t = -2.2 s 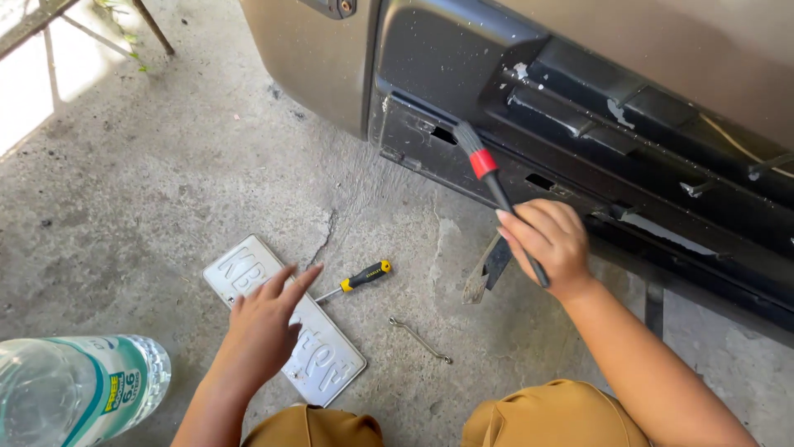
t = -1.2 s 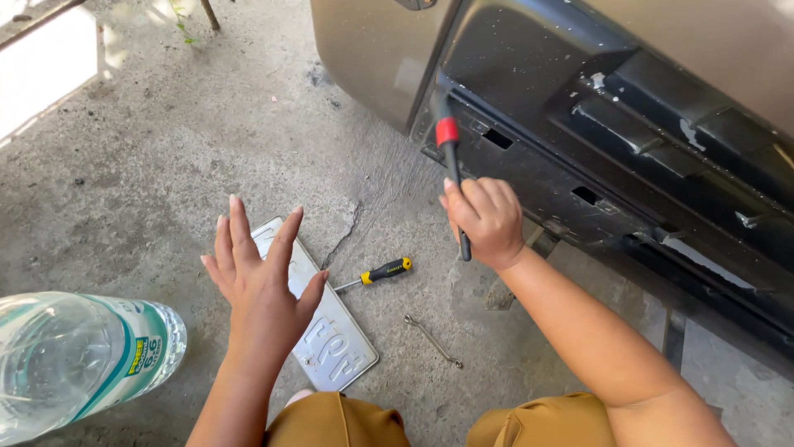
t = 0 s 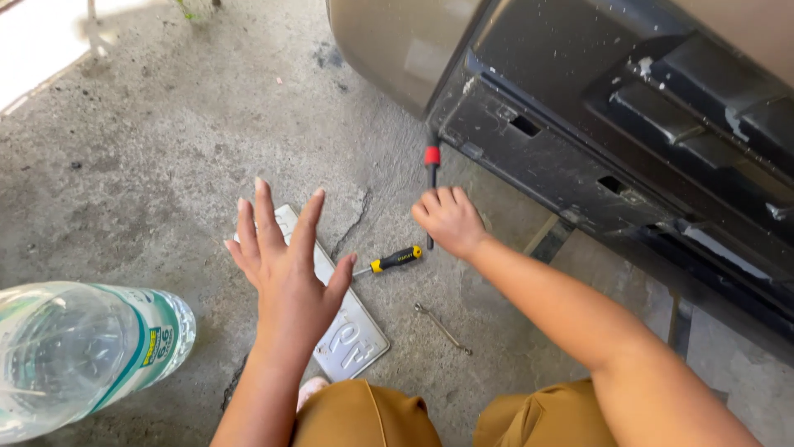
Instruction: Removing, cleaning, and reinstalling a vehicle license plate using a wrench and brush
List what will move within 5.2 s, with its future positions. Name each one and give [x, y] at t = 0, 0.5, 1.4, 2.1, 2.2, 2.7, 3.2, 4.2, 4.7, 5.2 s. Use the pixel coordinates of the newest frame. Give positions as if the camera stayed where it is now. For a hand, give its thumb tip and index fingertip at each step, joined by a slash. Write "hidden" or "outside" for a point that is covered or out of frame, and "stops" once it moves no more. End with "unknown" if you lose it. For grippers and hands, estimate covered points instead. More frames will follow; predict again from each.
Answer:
black detailing brush with red collar: [432, 184] [478, 212] [601, 222] [664, 275] [651, 295] [605, 297] [424, 281] [412, 335] stops
white license plate: [335, 308] [335, 308] [335, 308] [335, 308] [335, 308] [335, 308] [335, 308] [306, 287] stops
left hand: [350, 264]/[322, 197] [349, 261]/[322, 200] [362, 264]/[342, 206] [357, 270]/[345, 216] [358, 271]/[348, 216] [340, 285]/[363, 229] [304, 307]/[293, 279] [247, 281]/[237, 272] [253, 287]/[244, 270] [261, 277]/[255, 269]
right hand: [430, 203]/[427, 208] [477, 235]/[471, 235] [581, 258]/[591, 244] [662, 309]/[666, 297] [645, 315]/[650, 316] [613, 312]/[611, 306] [391, 271]/[408, 266] [347, 388]/[345, 372] [322, 360]/[324, 345] [322, 355]/[325, 349]

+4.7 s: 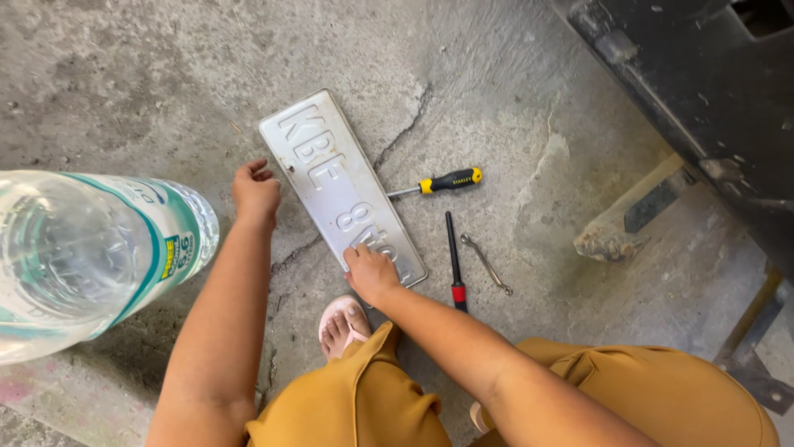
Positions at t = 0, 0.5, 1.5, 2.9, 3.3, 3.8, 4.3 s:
white license plate: [341, 191] [338, 199] [333, 204] [368, 203] [371, 203] [364, 200] [369, 204]
left hand: [276, 185]/[265, 164] [285, 176]/[277, 164] [284, 148]/[279, 148] [314, 142]/[313, 140] [327, 144]/[321, 118] [316, 166]/[327, 132] [309, 162]/[316, 157]
right hand: [347, 275]/[351, 261] [348, 271]/[352, 266] [360, 277]/[368, 272] [441, 219]/[440, 212] [442, 222]/[437, 214] [442, 236]/[444, 209] [446, 224]/[442, 211]

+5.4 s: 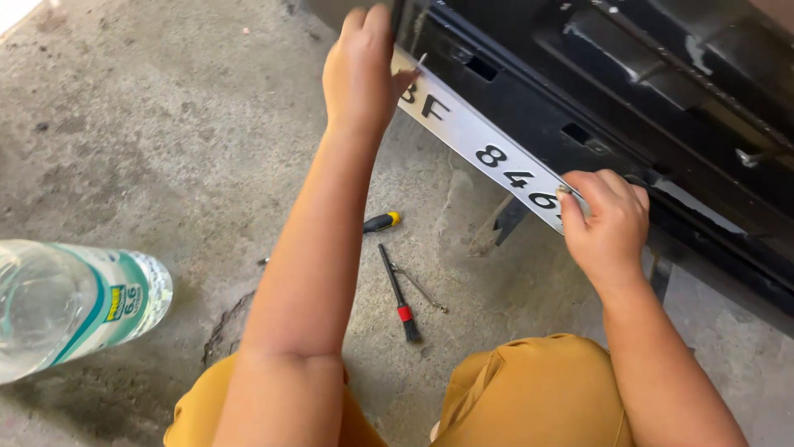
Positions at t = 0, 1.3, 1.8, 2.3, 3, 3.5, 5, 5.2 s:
white license plate: [471, 137] [492, 122] stops
silver plate bolt: [418, 65] [443, 67] [445, 66] [445, 65] [445, 64] [445, 65] [440, 64] [436, 66]
silver plate bolt: [564, 189] [583, 166] [584, 169] [583, 165] [586, 160] stops
left hand: [414, 81]/[381, 43] [443, 71]/[435, 72] [443, 76]/[436, 74] [445, 69]/[438, 68] [443, 68]/[435, 68] [443, 71]/[434, 69] [439, 67]/[433, 65] [432, 68]/[429, 68]
right hand: [567, 198]/[566, 182] [584, 170]/[583, 163] [583, 172]/[582, 165] [584, 169]/[583, 162] [583, 168]/[604, 166] [579, 168]/[601, 167] [590, 155]/[586, 164] [587, 156]/[585, 168]

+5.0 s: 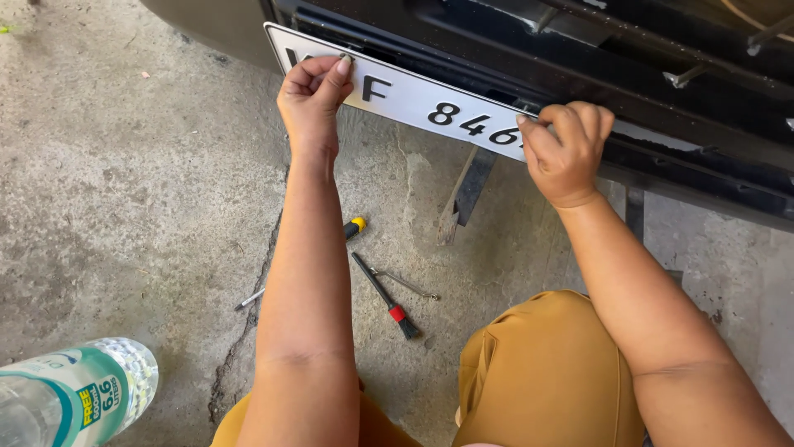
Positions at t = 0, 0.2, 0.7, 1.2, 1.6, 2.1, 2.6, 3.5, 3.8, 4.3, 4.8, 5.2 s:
right hand: [526, 116]/[524, 127] [524, 118]/[524, 131] [523, 116]/[518, 124] [529, 116]/[517, 120] [531, 118]/[515, 119] [527, 117]/[519, 120] [528, 119]/[523, 125] [516, 121]/[518, 131] [527, 120]/[524, 128] [522, 124]/[527, 139] [530, 125]/[508, 137] [519, 130]/[520, 146]

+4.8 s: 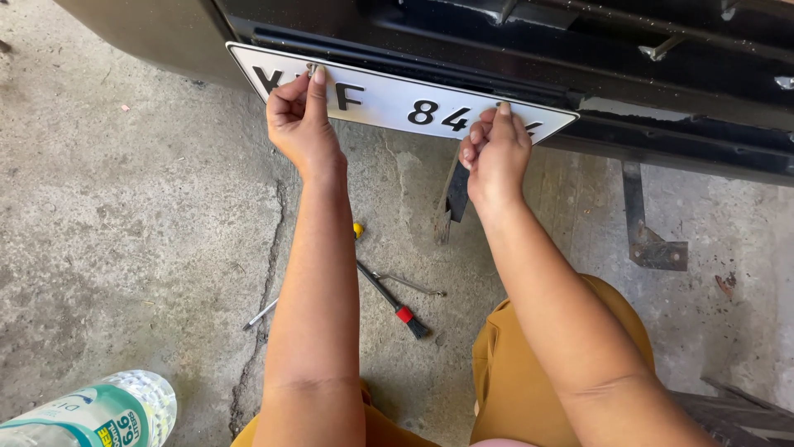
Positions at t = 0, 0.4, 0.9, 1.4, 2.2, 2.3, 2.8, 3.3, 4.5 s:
right hand: [506, 105]/[485, 119] [496, 111]/[500, 128] [499, 106]/[510, 121] [503, 104]/[489, 124] [505, 103]/[474, 123] [503, 105]/[494, 125] [508, 104]/[486, 120] [498, 107]/[491, 122] [498, 108]/[506, 117]

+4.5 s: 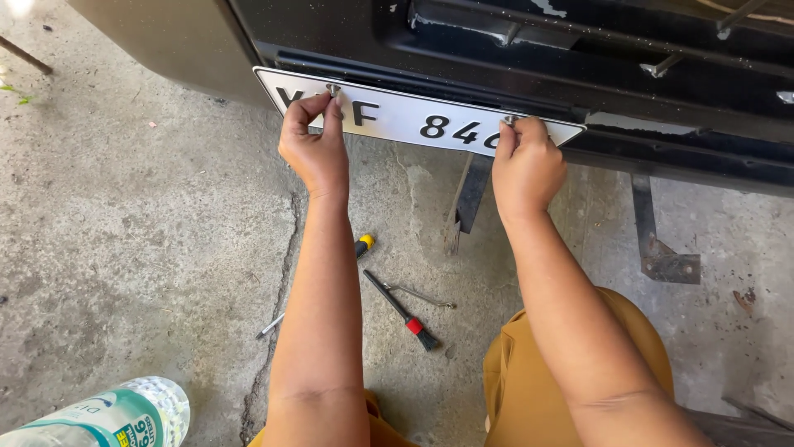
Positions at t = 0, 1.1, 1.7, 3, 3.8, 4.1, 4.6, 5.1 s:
right hand: [507, 127]/[515, 136] [510, 123]/[489, 135] [508, 126]/[522, 131] [504, 117]/[507, 134] [515, 123]/[514, 142] [498, 125]/[508, 133] [509, 120]/[498, 118] [505, 118]/[494, 128]

